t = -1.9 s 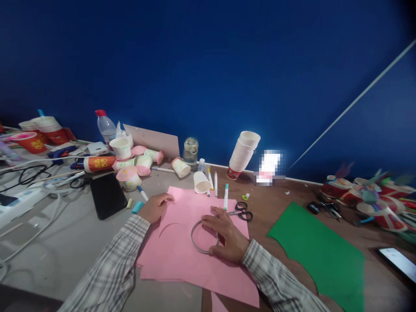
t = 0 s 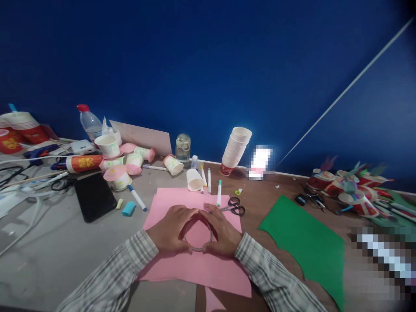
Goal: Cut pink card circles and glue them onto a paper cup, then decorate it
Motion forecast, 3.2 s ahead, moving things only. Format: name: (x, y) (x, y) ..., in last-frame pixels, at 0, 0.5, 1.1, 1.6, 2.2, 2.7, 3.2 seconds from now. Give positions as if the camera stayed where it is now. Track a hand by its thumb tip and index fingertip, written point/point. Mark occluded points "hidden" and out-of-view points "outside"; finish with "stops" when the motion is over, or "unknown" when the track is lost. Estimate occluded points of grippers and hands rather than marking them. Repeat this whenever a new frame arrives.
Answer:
white marker with green ends: (219, 193) (219, 193) (219, 193) (223, 183) (206, 208) (212, 207) (214, 208)
left hand: (193, 253)/(201, 210) (192, 252)/(201, 217) (203, 253)/(211, 218) (191, 209)/(193, 202) (196, 215)/(199, 216) (193, 215)/(191, 221) (196, 218)/(190, 226)
right hand: (202, 249)/(199, 210) (221, 207)/(217, 202) (226, 199)/(225, 192) (225, 194)/(224, 183) (203, 208)/(199, 205) (209, 204)/(202, 206) (213, 204)/(204, 209)

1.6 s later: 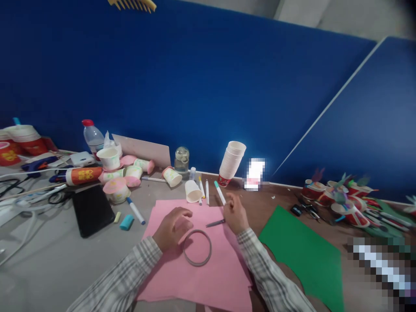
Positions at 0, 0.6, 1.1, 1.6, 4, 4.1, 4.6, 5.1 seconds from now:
white marker with green ends: (220, 194) (205, 220) (210, 219) (212, 220) (240, 212) (238, 213) (237, 235) (224, 245)
left hand: (190, 222)/(191, 213) (195, 227)/(197, 228) (192, 227)/(190, 234) (194, 230)/(189, 239) (196, 250)/(196, 253) (196, 243)/(198, 244) (196, 253)/(197, 234) (186, 269)/(192, 228)
right hand: (223, 206)/(222, 195) (202, 220)/(197, 217) (208, 216)/(201, 218) (211, 216)/(203, 220) (239, 202)/(229, 206) (233, 206)/(228, 207) (231, 232)/(223, 223) (212, 247)/(208, 232)

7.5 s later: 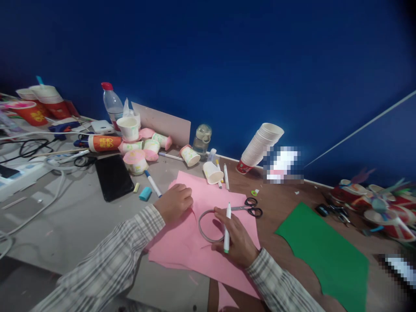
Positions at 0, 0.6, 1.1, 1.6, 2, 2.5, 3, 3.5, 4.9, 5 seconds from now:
white marker with green ends: (228, 228) (230, 225) (230, 225) (229, 226) (228, 226) (228, 225) (228, 226) (251, 216) (240, 260) (239, 267)
left hand: (191, 206)/(189, 206) (192, 206)/(188, 206) (192, 206)/(188, 206) (191, 207)/(188, 206) (192, 207)/(188, 206) (207, 228)/(211, 217) (215, 249)/(213, 215) (214, 247)/(209, 218) (216, 244)/(209, 216) (216, 244)/(209, 215)
right hand: (212, 243)/(214, 215) (214, 241)/(216, 210) (215, 243)/(215, 211) (213, 245)/(215, 213) (214, 242)/(215, 214) (213, 242)/(214, 215) (214, 244)/(216, 214) (250, 207)/(239, 207) (231, 253)/(229, 249) (228, 257)/(227, 254)

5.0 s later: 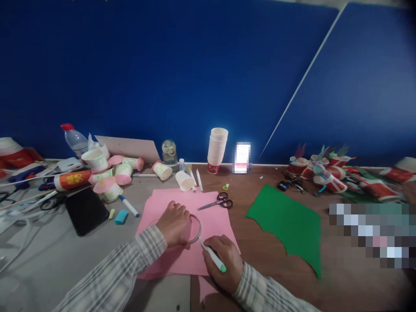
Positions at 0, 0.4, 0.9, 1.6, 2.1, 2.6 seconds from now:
white marker with green ends: (214, 257) (223, 248) (208, 280) (184, 266) (203, 270) (230, 222)
right hand: (204, 252)/(203, 249) (212, 248)/(210, 244) (199, 284)/(191, 279) (182, 269)/(181, 269) (199, 275)/(198, 273) (224, 222)/(219, 220)

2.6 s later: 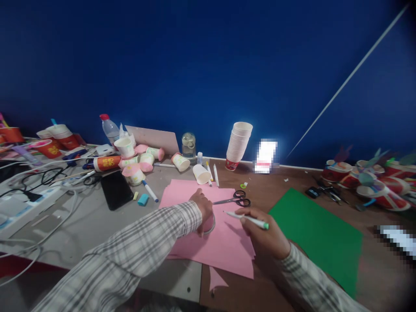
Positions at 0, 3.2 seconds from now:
white marker with green ends: (248, 219) (248, 190)
right hand: (241, 218)/(236, 216) (246, 188)/(240, 191)

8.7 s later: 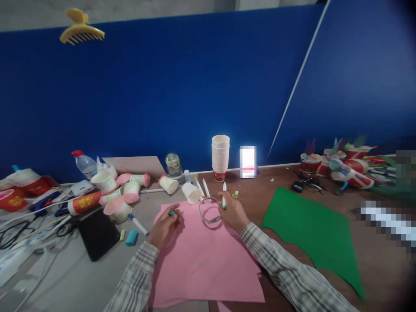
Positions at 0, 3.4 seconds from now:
white marker with green ends: (224, 196) (164, 199)
left hand: (179, 216)/(178, 206) (163, 214)/(160, 200)
right hand: (220, 205)/(217, 196) (218, 209)/(212, 207)

